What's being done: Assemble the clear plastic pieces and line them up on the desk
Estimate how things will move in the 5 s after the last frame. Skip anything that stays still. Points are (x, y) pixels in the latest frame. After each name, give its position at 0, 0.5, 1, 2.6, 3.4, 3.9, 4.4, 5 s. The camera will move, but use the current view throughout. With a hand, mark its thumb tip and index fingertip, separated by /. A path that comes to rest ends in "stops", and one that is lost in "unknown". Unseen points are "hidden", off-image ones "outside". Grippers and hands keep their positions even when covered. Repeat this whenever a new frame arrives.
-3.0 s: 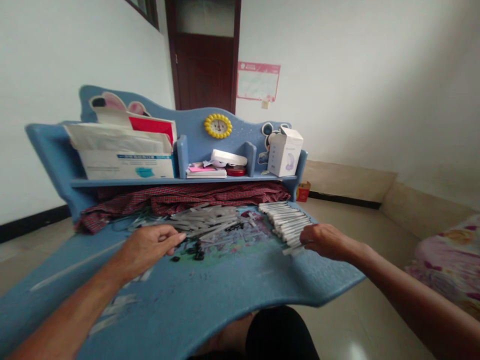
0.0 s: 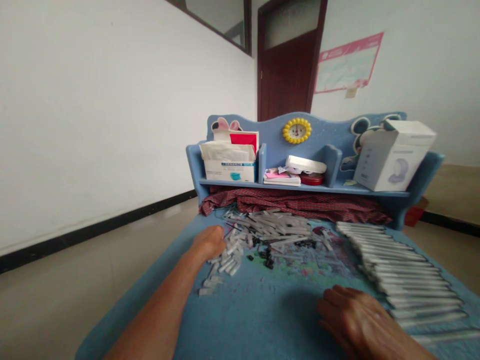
clear plastic pen barrel: hidden hidden (224, 241) (239, 237) (237, 217) (244, 226) (258, 238) (260, 242)
left hand: (217, 244)/(221, 246) (217, 246)/(222, 248) (210, 245)/(215, 249) (230, 246)/(233, 243) (233, 228)/(234, 223) (241, 232)/(247, 228) (253, 244)/(258, 242) (259, 248)/(262, 249)
right hand: (329, 313)/(331, 329) (280, 252)/(280, 255) (284, 249)/(286, 254) (287, 220)/(290, 227) (248, 257)/(253, 254) (263, 244)/(261, 249) (279, 239)/(274, 232) (281, 239)/(276, 235)

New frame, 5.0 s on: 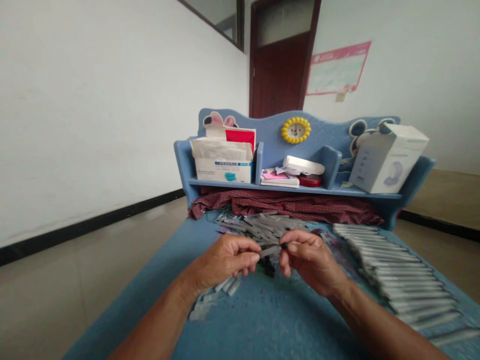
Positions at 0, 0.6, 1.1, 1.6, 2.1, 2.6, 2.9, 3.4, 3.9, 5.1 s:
clear plastic pen barrel: (264, 252) (265, 253) (268, 253) (269, 262) stops
left hand: (262, 260)/(265, 259) (265, 257)/(266, 265) (267, 258)/(267, 267) (269, 267)/(267, 274) (265, 267)/(263, 275) (263, 266)/(262, 276) (263, 268)/(261, 277) (262, 268)/(262, 278) (262, 273)/(263, 277) (261, 269)/(262, 272)
right hand: (289, 249)/(282, 244) (289, 245)/(280, 242) (288, 245)/(279, 241) (287, 260)/(286, 268) (286, 262)/(285, 272) (285, 262)/(280, 267) (285, 261)/(287, 275) (281, 261)/(285, 269) (279, 256)/(288, 275) (281, 258)/(288, 273)

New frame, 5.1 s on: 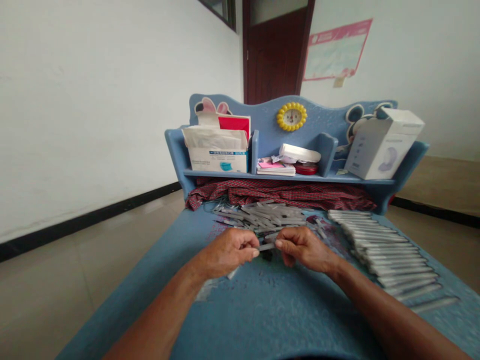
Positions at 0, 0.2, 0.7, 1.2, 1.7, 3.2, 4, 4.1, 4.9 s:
clear plastic pen barrel: (264, 247) (266, 242) (266, 242) (266, 240) (265, 241) (256, 241) (259, 240) (260, 239) (262, 246)
left hand: (257, 253)/(258, 257) (259, 248)/(261, 251) (263, 248)/(262, 256) (266, 247)/(265, 250) (264, 248)/(263, 254) (253, 242)/(248, 251) (258, 246)/(255, 256) (259, 247)/(255, 255) (261, 254)/(258, 261)
right hand: (276, 243)/(283, 256) (277, 236)/(284, 253) (276, 238)/(286, 256) (274, 230)/(281, 251) (273, 235)/(279, 251) (269, 249)/(266, 248) (274, 235)/(273, 234) (275, 234)/(273, 235) (271, 242)/(274, 245)

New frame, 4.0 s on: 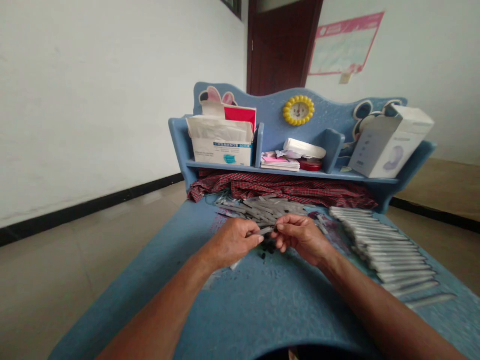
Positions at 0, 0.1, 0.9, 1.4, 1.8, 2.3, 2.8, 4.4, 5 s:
clear plastic pen barrel: (263, 232) (264, 232) (266, 238) (267, 246) (267, 240) (267, 242) (267, 241) (264, 226) (261, 244)
left hand: (261, 239)/(258, 248) (262, 239)/(258, 247) (264, 246)/(261, 253) (265, 253)/(259, 264) (264, 248)/(260, 258) (264, 250)/(260, 258) (264, 249)/(260, 257) (255, 232)/(256, 233) (256, 252)/(257, 253)
right hand: (279, 228)/(276, 227) (279, 227)/(277, 228) (275, 234)/(278, 238) (273, 240)/(273, 242) (275, 240)/(277, 244) (274, 235)/(281, 251) (273, 238)/(280, 252) (275, 228)/(278, 246) (268, 250)/(263, 236)

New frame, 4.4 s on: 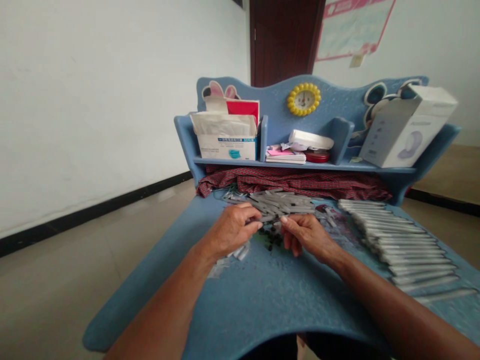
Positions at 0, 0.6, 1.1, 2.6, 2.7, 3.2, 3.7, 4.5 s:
clear plastic pen barrel: (269, 218) (266, 236) (279, 232) (270, 228) (271, 227) (266, 221) (269, 217) (289, 218)
short clear pen cap: hidden hidden hidden hidden hidden (238, 208) (246, 208) (275, 221)
left hand: (260, 225)/(261, 225) (261, 243)/(262, 244) (240, 227)/(243, 230) (239, 218)/(244, 216) (238, 214)/(242, 214) (242, 209)/(239, 215) (245, 206)/(240, 213) (259, 208)/(254, 220)
right hand: (280, 220)/(283, 238) (273, 241)/(268, 228) (295, 233)/(300, 242) (283, 232)/(285, 241) (284, 230)/(286, 240) (282, 228)/(285, 238) (282, 224)/(284, 234) (306, 223)/(304, 224)

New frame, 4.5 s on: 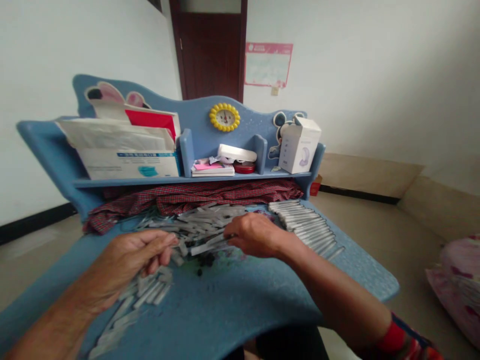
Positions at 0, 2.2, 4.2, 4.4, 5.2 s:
clear plastic pen barrel: (215, 242) (332, 259) (326, 274) (326, 274) hidden
short clear pen cap: (198, 250) (319, 268) (308, 266) hidden hidden
left hand: (176, 241)/(170, 257) (191, 252)/(186, 259) (160, 250)/(155, 259) (163, 251)/(158, 261) (136, 247)/(133, 256)
right hand: (232, 243)/(231, 244) (336, 260)/(329, 262) unknown

